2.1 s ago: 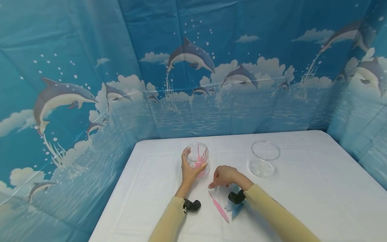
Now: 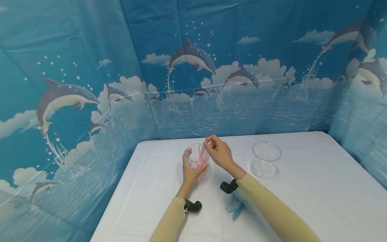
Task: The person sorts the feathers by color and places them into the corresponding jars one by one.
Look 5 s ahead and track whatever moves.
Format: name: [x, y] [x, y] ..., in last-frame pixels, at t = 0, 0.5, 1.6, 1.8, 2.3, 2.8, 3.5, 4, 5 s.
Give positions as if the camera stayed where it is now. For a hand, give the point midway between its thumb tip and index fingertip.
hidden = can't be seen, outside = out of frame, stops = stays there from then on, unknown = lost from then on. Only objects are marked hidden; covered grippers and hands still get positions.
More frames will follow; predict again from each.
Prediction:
pale blue feather: hidden [243, 201] [243, 201] [243, 201] [243, 201] [243, 201] [243, 201] [244, 188] [260, 153]
left hand: [203, 156] [204, 156] [203, 156] [204, 156] [203, 157] [211, 166] [233, 188] [232, 184] [252, 142]
right hand: [211, 144] [222, 146] [277, 150] [277, 152] [273, 154] stops

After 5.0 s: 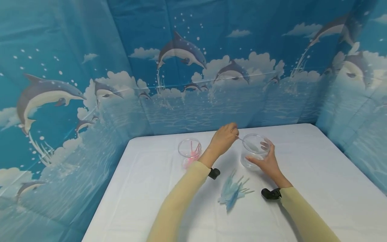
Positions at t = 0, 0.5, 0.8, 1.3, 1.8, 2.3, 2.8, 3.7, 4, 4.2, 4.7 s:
pale blue feather: [229, 183] [229, 183] [228, 184] [230, 176] [239, 143] [249, 145] hidden hidden hidden hidden hidden
pale blue feather: hidden hidden hidden hidden [234, 187] [234, 187] [234, 187] [232, 185] [230, 172] [234, 164] [245, 129]
left hand: [243, 135] [236, 171] [239, 175] [237, 167] [241, 131] [254, 129] [247, 164] [246, 176] [244, 167] [244, 156] [247, 117]

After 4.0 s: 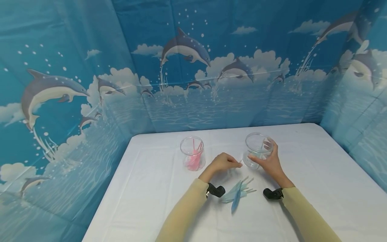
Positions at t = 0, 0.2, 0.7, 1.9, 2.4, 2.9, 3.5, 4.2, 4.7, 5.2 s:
pale blue feather: [232, 171] [236, 163] [248, 128] hidden hidden hidden hidden hidden hidden hidden
pale blue feather: hidden hidden [237, 190] [237, 190] [236, 184] [232, 170] [236, 151] [257, 140] hidden hidden
left hand: [246, 166] [247, 155] [251, 116] [250, 180] [248, 173] [239, 158] [239, 138] [258, 127] [246, 153] [255, 177]

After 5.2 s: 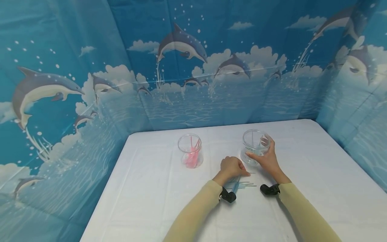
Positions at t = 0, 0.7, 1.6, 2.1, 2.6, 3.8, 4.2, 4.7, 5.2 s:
pale blue feather: [234, 172] [233, 169] [246, 127] hidden hidden hidden hidden hidden hidden
darker blue feather: [235, 188] [235, 188] [235, 188] [235, 188] [235, 188] [223, 185] [225, 180] [241, 152] [255, 133]
left hand: [253, 173] [247, 162] [248, 115] [249, 130] [238, 166] [235, 178] [238, 170] [247, 138] [256, 119]

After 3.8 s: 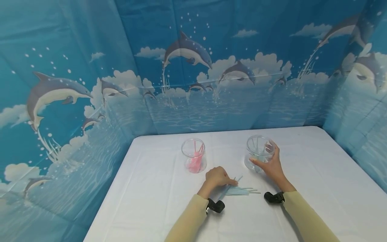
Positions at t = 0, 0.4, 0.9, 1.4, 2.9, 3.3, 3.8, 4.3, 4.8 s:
darker blue feather: [226, 191] [227, 186] [243, 157] [256, 139] hidden hidden hidden hidden hidden
pale blue feather: [231, 187] [231, 187] [231, 187] hidden [231, 187] [231, 187] [235, 167] [252, 133] [257, 148]
left hand: [238, 184] [241, 176] [251, 144] [260, 125] [247, 182] [246, 182] [247, 158] [257, 122] [263, 132]

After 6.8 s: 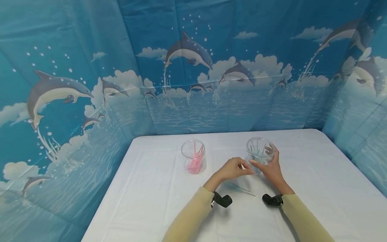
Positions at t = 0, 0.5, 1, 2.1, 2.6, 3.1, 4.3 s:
pale blue feather: [244, 169] [250, 139] [254, 144] hidden hidden hidden hidden
pale blue feather: [238, 189] [238, 189] [238, 189] hidden hidden [237, 189] [252, 144]
left hand: [258, 172] [259, 125] [258, 127] [256, 191] [256, 193] [255, 190] [255, 128]

